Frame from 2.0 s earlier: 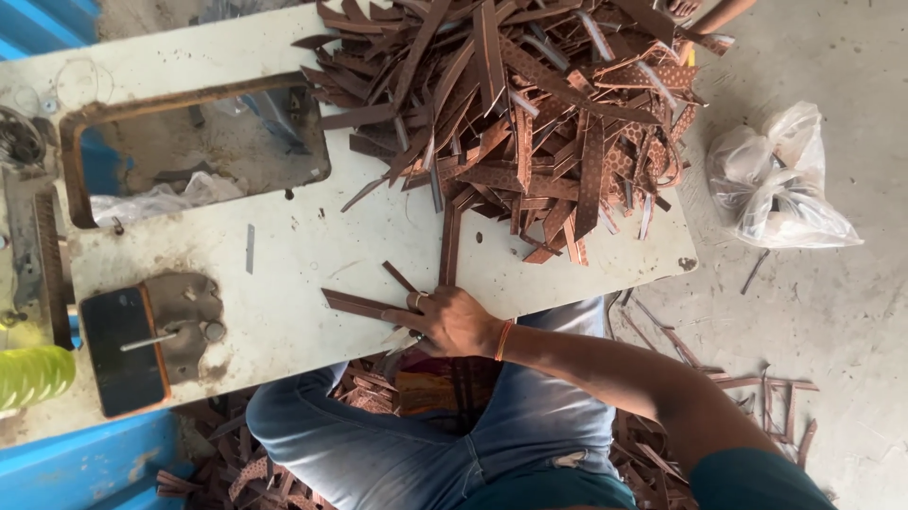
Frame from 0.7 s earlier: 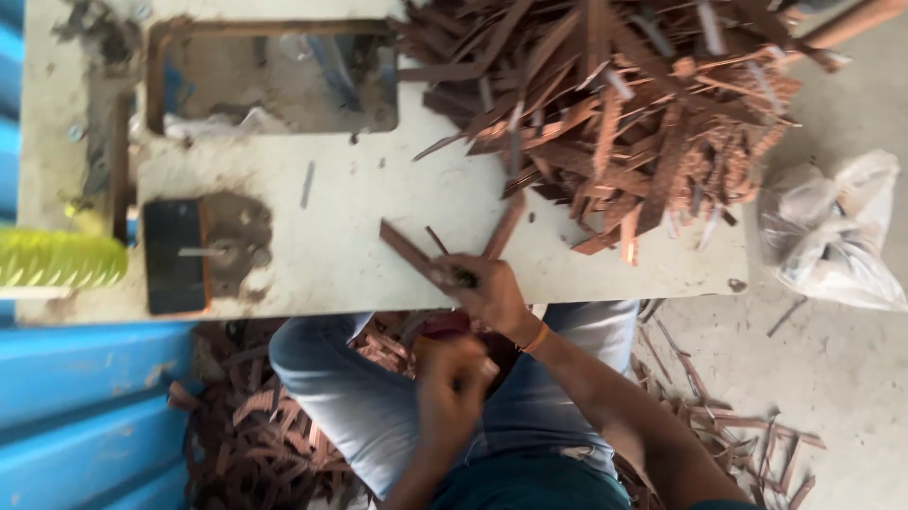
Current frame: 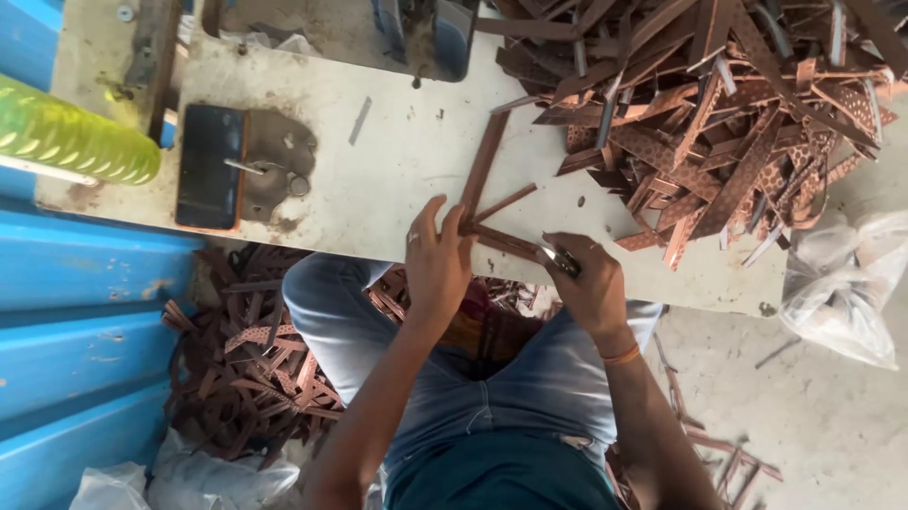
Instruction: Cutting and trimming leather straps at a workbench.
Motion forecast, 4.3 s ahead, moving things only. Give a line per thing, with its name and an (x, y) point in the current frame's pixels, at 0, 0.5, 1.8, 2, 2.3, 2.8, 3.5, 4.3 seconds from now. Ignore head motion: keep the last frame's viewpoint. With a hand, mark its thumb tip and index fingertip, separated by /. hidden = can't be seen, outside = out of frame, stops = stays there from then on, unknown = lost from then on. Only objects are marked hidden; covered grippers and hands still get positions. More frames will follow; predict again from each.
metal thread snips: (559, 259) (524, 219) (541, 261) (559, 250) (527, 254) (534, 257) (510, 250) (524, 254)
brown V-shaped leather strap: (475, 198) (481, 201) (523, 199) (532, 206) (528, 208) (507, 211) stops
thin brown leather strip: (504, 203) (491, 223) (544, 220) (466, 238) (454, 245) (475, 253) stops
left hand: (476, 236)/(459, 211) (485, 240)/(462, 225) (514, 232)/(502, 223) (515, 246)/(508, 234) (503, 257)/(502, 232) (490, 237)/(491, 234) (493, 237)/(492, 235) (485, 235)/(487, 237)
right hand: (542, 252)/(553, 235) (510, 228)/(518, 216) (541, 274)/(546, 245) (538, 253)/(557, 226) (516, 252)/(525, 229) (517, 261)/(531, 239) (516, 253)/(517, 245) (524, 256)/(523, 249)

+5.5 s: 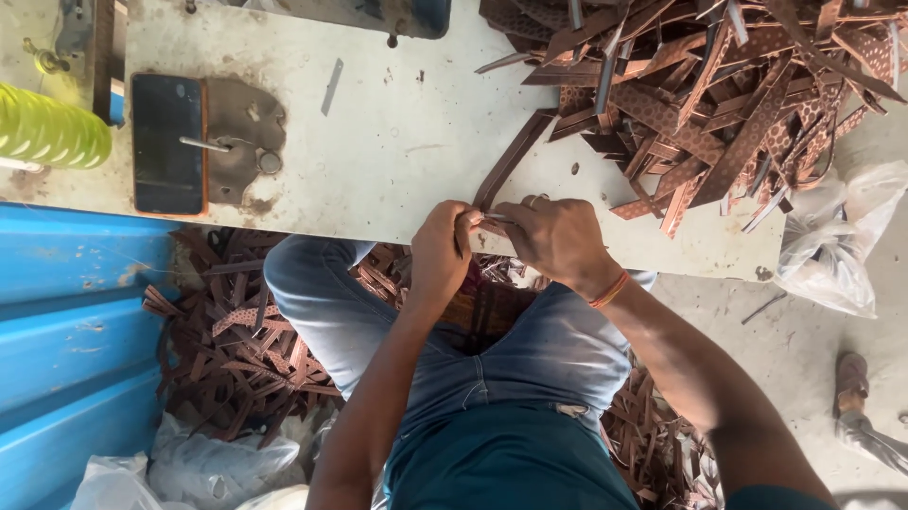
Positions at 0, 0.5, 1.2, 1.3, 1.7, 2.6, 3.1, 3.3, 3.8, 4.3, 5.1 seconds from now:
metal thread snips: (499, 220) (518, 228) (525, 216) (527, 215) (534, 225) (508, 228) (495, 221) stops
thin brown leather strip: (461, 234) (469, 233) (473, 203) (484, 185) (484, 228) (469, 224) (460, 226) (441, 222) stops
left hand: (470, 211)/(470, 212) (482, 213)/(480, 210) (498, 219)/(487, 209) (496, 215)/(486, 206) (495, 230)/(489, 218) (476, 214)/(475, 212) (473, 215)/(469, 213) (466, 214)/(466, 217) (467, 213)/(467, 216) (467, 215)/(468, 215) (458, 216)/(462, 215)
right hand: (502, 222)/(500, 211) (509, 231)/(518, 208) (524, 230)/(534, 200) (522, 230)/(533, 200) (524, 231)/(536, 202) (512, 235)/(518, 217) (512, 226)/(508, 210) (511, 226)/(506, 218) (507, 227)/(501, 216) (501, 225)/(500, 211) (498, 227)/(498, 213)

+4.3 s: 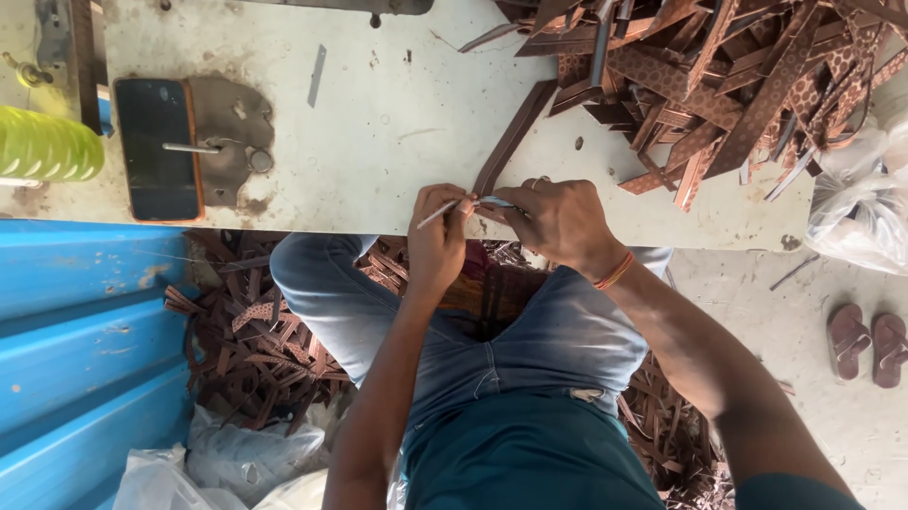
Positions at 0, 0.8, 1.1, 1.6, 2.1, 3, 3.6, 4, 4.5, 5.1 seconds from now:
metal thread snips: (498, 203) (497, 204) (493, 205) (497, 209) (495, 214) (490, 209) (489, 206) (484, 206) (501, 224) (417, 316)
brown V-shaped leather strap: (488, 176) (483, 173) (483, 175) (481, 177) (483, 181) (482, 177) (483, 176) (484, 176) (486, 188) (258, 401)
thin brown leather strip: (441, 211) (441, 210) (434, 214) (418, 208) (414, 210) (409, 209) (404, 209) (403, 212) (343, 212) hidden
left hand: (465, 202)/(467, 201) (456, 203)/(460, 201) (455, 203)/(460, 202) (450, 201)/(460, 206) (449, 201)/(462, 206) (443, 197)/(447, 198) (438, 198)/(443, 196) (442, 200)/(448, 200) (356, 201)/(370, 194) (480, 249)/(482, 249)
right hand: (501, 210)/(499, 195) (498, 212)/(498, 197) (490, 213)/(492, 199) (499, 216)/(499, 201) (496, 219)/(494, 202) (488, 219)/(489, 199) (490, 216)/(489, 194) (484, 212)/(483, 196) (492, 234)/(505, 209) (435, 314)/(421, 280)

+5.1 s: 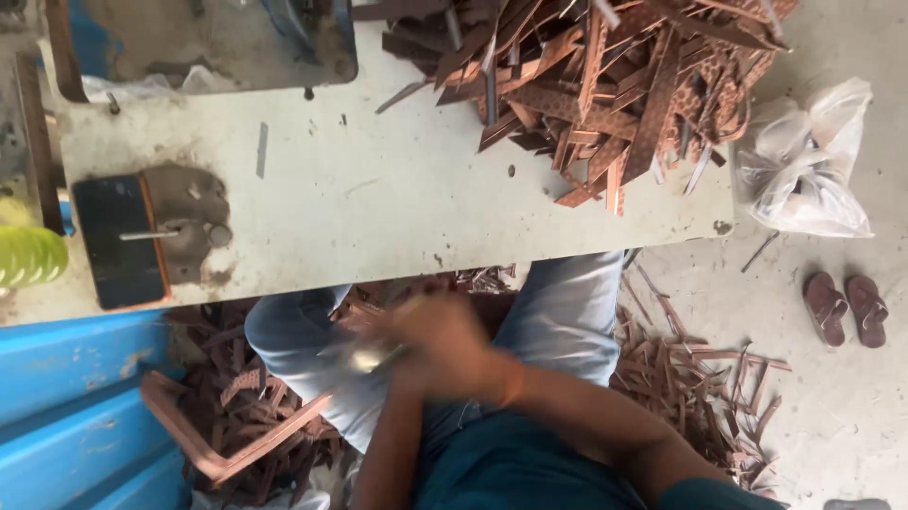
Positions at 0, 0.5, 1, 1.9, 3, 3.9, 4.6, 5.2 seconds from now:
metal thread snips: (369, 356) (602, 147) (452, 302) (550, 249) (464, 231) (423, 242) (423, 241) (431, 239)
brown V-shaped leather strap: hidden (577, 153) (472, 275) (378, 207) (408, 212) (410, 215) stops
thin brown leather strip: hidden hidden hidden (414, 205) (406, 254) (400, 256) (391, 257) (358, 247)
left hand: (443, 281)/(447, 281) (443, 286)/(444, 283) (448, 306)/(434, 272) (379, 256)/(386, 222) (407, 235)/(401, 237) (401, 239)/(400, 239) (390, 238)/(395, 243) (354, 240)/(372, 243)
right hand: (387, 351)/(366, 322) (607, 150)/(609, 123) (430, 317)/(426, 287) (521, 242)/(519, 229) (437, 247)/(443, 220) (425, 246)/(424, 232) (421, 246)/(423, 235) (428, 241)/(428, 232)

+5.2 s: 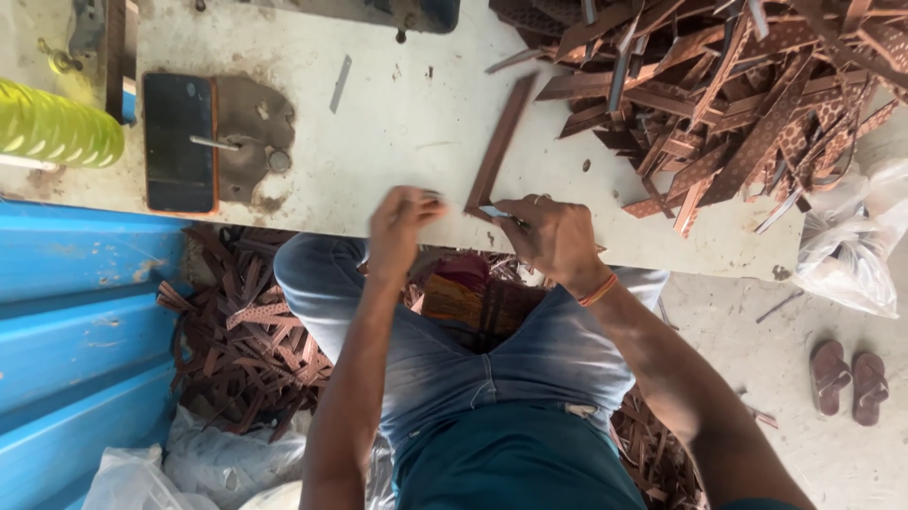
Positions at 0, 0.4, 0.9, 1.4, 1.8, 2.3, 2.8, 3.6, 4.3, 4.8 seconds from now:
metal thread snips: (501, 214) (510, 225) (343, 346) (770, 189) (778, 202) (759, 215) (616, 285) (598, 279) (566, 223) (512, 152)
brown V-shaped leather strap: (482, 188) (482, 184) (314, 310) hidden hidden hidden hidden hidden hidden hidden
thin brown leather strip: (421, 203) (390, 274) hidden hidden hidden hidden hidden hidden hidden hidden
brown V-shaped leather strap with thin strip: hidden hidden hidden (752, 152) (762, 157) (735, 166) (638, 211) (433, 165) (454, 170) (458, 173)
left hand: (421, 194)/(435, 202) (403, 304)/(396, 302) (468, 257)/(455, 248) (459, 255)/(457, 252) (472, 264)/(469, 262) (492, 276)/(492, 277) (502, 248)/(522, 251) (431, 188)/(450, 190) (459, 198)/(450, 180) (452, 214)/(453, 193)
right hand: (498, 216)/(499, 206) (493, 231)/(510, 198) (365, 342)/(352, 308) (729, 183)/(763, 171) (746, 174)/(747, 173) (736, 187)/(734, 194) (580, 286)/(576, 283) (575, 270)/(575, 253) (543, 217)/(557, 197) (496, 161)/(520, 148)

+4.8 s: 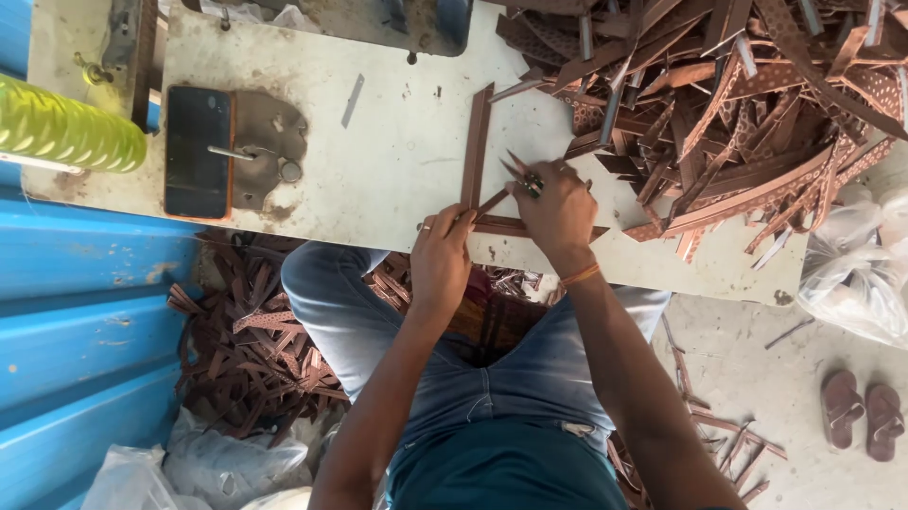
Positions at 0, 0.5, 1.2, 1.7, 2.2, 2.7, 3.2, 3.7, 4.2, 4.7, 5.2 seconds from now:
metal thread snips: (525, 177) (504, 230) (524, 234) (508, 235) (517, 239) (505, 232) stops
brown V-shaped leather strap with thin strip: (472, 195) (496, 198) (500, 202) (500, 205) (505, 205) (503, 203) (503, 204) (502, 201) (506, 202) stops
left hand: (466, 234)/(467, 214) (487, 242)/(480, 216) (488, 223)/(484, 223) (491, 230)/(485, 228) (486, 222)/(483, 225) (488, 225)/(482, 228) (485, 223)/(481, 226) (488, 229)/(483, 228) (484, 222)/(481, 225) (491, 234)/(485, 227) (489, 226)/(484, 227)
right hand: (510, 185)/(533, 174) (483, 231)/(491, 223) (520, 240)/(527, 226) (532, 246)/(516, 223) (520, 245)/(521, 235) (527, 249)/(526, 235) (518, 238)/(518, 225) (512, 231)/(515, 227) (519, 235)/(518, 225) (515, 235)/(515, 226) (512, 229)/(511, 229)

